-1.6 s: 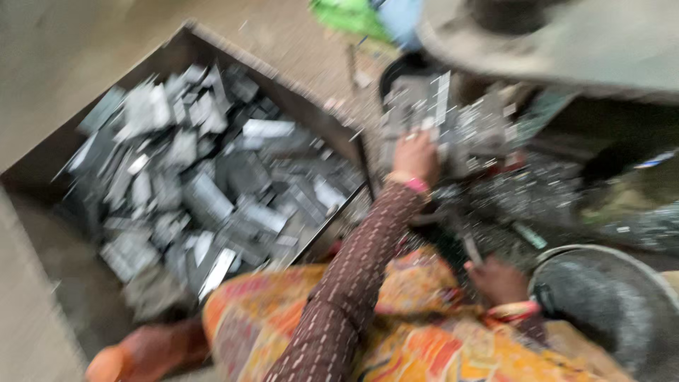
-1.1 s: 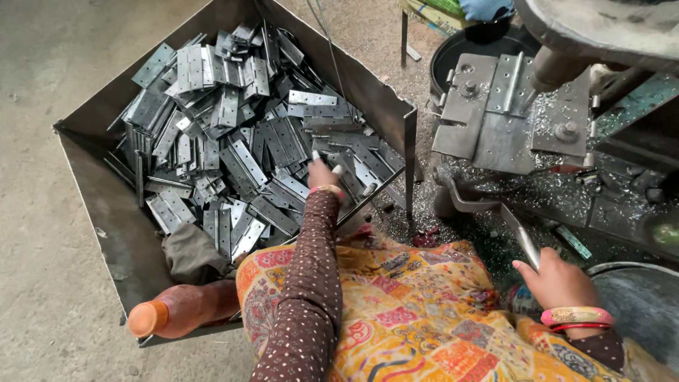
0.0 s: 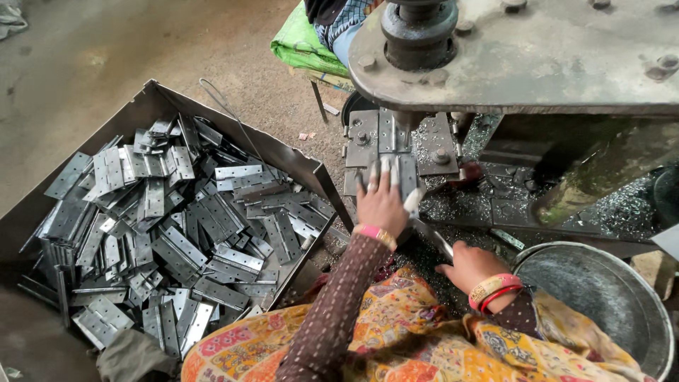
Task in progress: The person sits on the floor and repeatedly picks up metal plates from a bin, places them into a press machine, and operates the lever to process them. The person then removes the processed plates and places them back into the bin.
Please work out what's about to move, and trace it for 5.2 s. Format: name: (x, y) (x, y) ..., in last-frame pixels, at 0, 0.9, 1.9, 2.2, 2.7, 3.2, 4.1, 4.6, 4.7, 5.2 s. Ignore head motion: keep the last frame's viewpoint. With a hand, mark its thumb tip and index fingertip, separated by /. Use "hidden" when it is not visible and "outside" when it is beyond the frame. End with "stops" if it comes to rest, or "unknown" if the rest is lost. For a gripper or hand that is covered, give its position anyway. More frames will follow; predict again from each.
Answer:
bent metal press lever: (430, 233) (438, 246) (434, 239) (436, 244) (433, 240) (444, 231) (440, 240) (446, 236) (441, 239) (444, 242)
steel hinge plate: (396, 172) (398, 152) (398, 139) (397, 142) (395, 123) (417, 187) (400, 167) (401, 164) (401, 160) (399, 156)
left hand: (410, 193)/(392, 173) (403, 184)/(397, 180) (403, 172)/(400, 170) (402, 180)/(396, 178) (394, 161)/(393, 162) (407, 206)/(404, 192) (413, 184)/(397, 179) (404, 200)/(397, 190) (404, 196)/(397, 187) (401, 186)/(396, 180)
right hand: (440, 269)/(461, 259) (448, 270)/(468, 268) (444, 275)/(463, 271) (442, 271)/(464, 265) (446, 276)/(466, 274) (439, 250)/(463, 229) (448, 273)/(466, 259) (453, 269)/(471, 260) (450, 273)/(466, 267) (449, 273)/(470, 267)

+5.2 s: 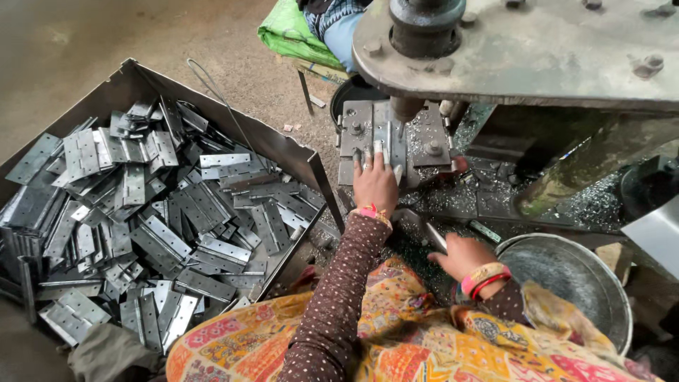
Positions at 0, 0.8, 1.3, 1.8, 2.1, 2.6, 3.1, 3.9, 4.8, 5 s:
bent metal press lever: (429, 230) (424, 244) (424, 236) (422, 227) (428, 232) (430, 226) (422, 231) (423, 235) (429, 239) (433, 227)
steel hinge plate: (388, 144) (390, 143) (389, 126) (386, 110) (390, 112) (390, 112) (390, 112) (390, 112) hidden hidden
steel hinge plate: hidden hidden hidden hidden hidden (264, 212) (350, 154) (396, 156) (394, 146) (394, 133)
left hand: (388, 174)/(384, 169) (391, 179)/(384, 167) (393, 163)/(390, 162) (388, 151)/(385, 155) (373, 161)/(368, 150) (273, 219)/(256, 214) (356, 178)/(356, 164) (400, 185)/(390, 175) (403, 169)/(389, 164) (400, 157)/(393, 160)
right hand: (433, 261)/(452, 254) (433, 267)/(450, 266) (430, 266)/(447, 265) (432, 260)/(452, 258) (438, 264)/(458, 264) (441, 263)/(462, 262) (434, 265)/(454, 260) (437, 271)/(456, 270) (438, 264)/(457, 260) (438, 256)/(457, 252)

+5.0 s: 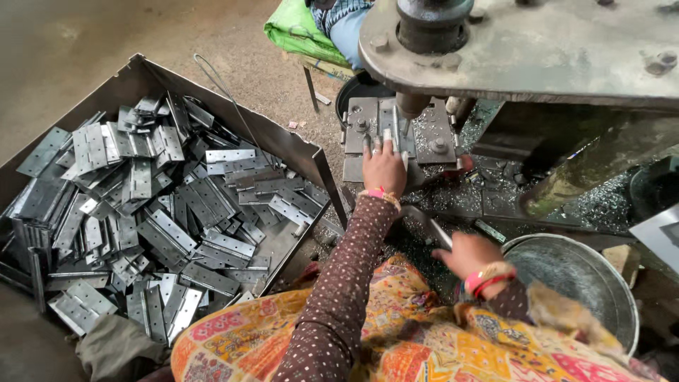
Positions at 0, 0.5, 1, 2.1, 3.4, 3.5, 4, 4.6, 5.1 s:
steel hinge plate: (396, 133) (395, 122) (395, 123) (390, 133) (395, 152) (397, 156) (398, 150) (396, 138) (400, 127)
left hand: (401, 157)/(395, 159) (398, 154)/(390, 160) (390, 158)/(387, 159) (390, 169)/(384, 168) (403, 178)/(390, 174) (405, 176)/(392, 176) (399, 183)/(394, 177) (395, 172)/(390, 163) (401, 158)/(396, 158)
right hand: (438, 256)/(457, 252) (436, 259)/(457, 255) (434, 260)/(454, 256) (429, 239)/(451, 233) (432, 260)/(449, 250) (433, 266)/(450, 261) (436, 257)/(454, 251) (436, 269)/(456, 267) (436, 260)/(454, 255)

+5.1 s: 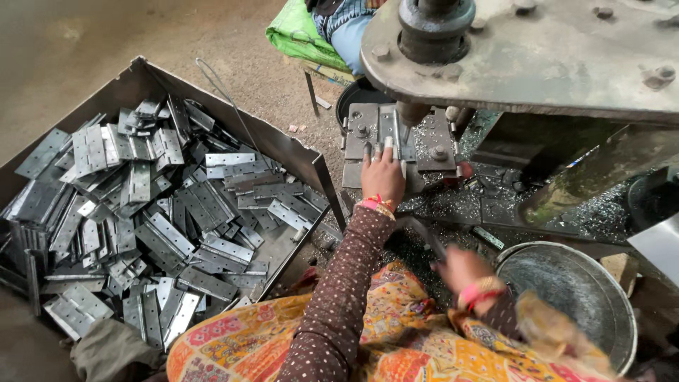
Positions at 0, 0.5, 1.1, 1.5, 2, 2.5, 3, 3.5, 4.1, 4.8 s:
steel hinge plate: hidden hidden hidden (292, 205) (281, 209) (382, 171) (401, 174) (402, 167) (400, 146) (402, 141)
left hand: (398, 166)/(393, 166) (392, 163)/(388, 166) (297, 194)/(296, 180) (297, 213)/(307, 201) (266, 215)/(265, 198) (374, 204)/(367, 172) (405, 195)/(394, 185) (399, 195)/(394, 182) (402, 176)/(394, 168) (403, 185)/(398, 182)
right hand: (433, 267)/(451, 262) (433, 262)/(453, 256) (446, 273)/(468, 268) (447, 269)/(470, 266) (439, 269)/(458, 264) (436, 271)/(456, 266) (442, 278)/(461, 275) (438, 278)/(455, 276) (442, 275)/(459, 268) (439, 280)/(457, 277)

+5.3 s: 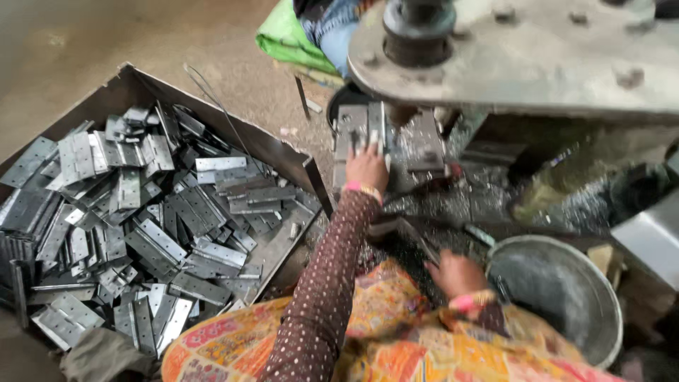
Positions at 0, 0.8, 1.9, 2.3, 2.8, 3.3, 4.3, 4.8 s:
steel hinge plate: (383, 125) (379, 134) (384, 170) (383, 165) (384, 151) (385, 137) (386, 127) (386, 127)
left hand: (379, 167)/(376, 170) (378, 171)/(376, 165) (388, 203)/(376, 177) (389, 191)/(378, 189) (389, 178)/(380, 177) (390, 170)/(387, 173) (333, 190)/(326, 178) (277, 193)/(280, 181)
right hand: (424, 264)/(443, 263) (420, 253)/(441, 247) (419, 259)/(439, 245) (426, 276)/(442, 272) (426, 273)/(442, 269) (427, 265)/(446, 259) (439, 275)/(459, 272) (441, 271)/(462, 270)

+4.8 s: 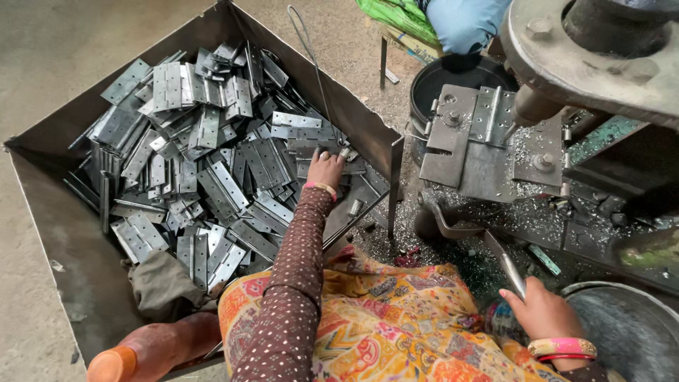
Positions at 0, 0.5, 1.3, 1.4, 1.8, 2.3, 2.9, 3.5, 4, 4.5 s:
bent metal press lever: (496, 249) (496, 254) (486, 255) (487, 257) (483, 255) (492, 251) (487, 252) (494, 256) (489, 264) (482, 263)
steel hinge plate: (320, 168) (318, 172) (347, 185) (368, 167) (462, 169) (489, 187) (491, 171) (492, 152) (491, 157) (492, 140)
left hand: (336, 168)/(342, 156) (340, 200)/(337, 169) (336, 183)/(332, 172) (346, 175)/(339, 159) (440, 198)/(432, 173) (481, 219)/(465, 206) (475, 202)/(469, 186) (475, 188)/(469, 180) (482, 190)/(470, 183) (479, 181)/(469, 179)
right hand: (504, 291)/(528, 295) (502, 293)/(526, 296) (494, 294)/(516, 295) (491, 292)/(514, 293) (490, 291)/(513, 290) (495, 287)/(519, 283) (494, 292)/(515, 293) (495, 289)/(517, 287) (492, 295)/(514, 295) (485, 306)/(507, 306)

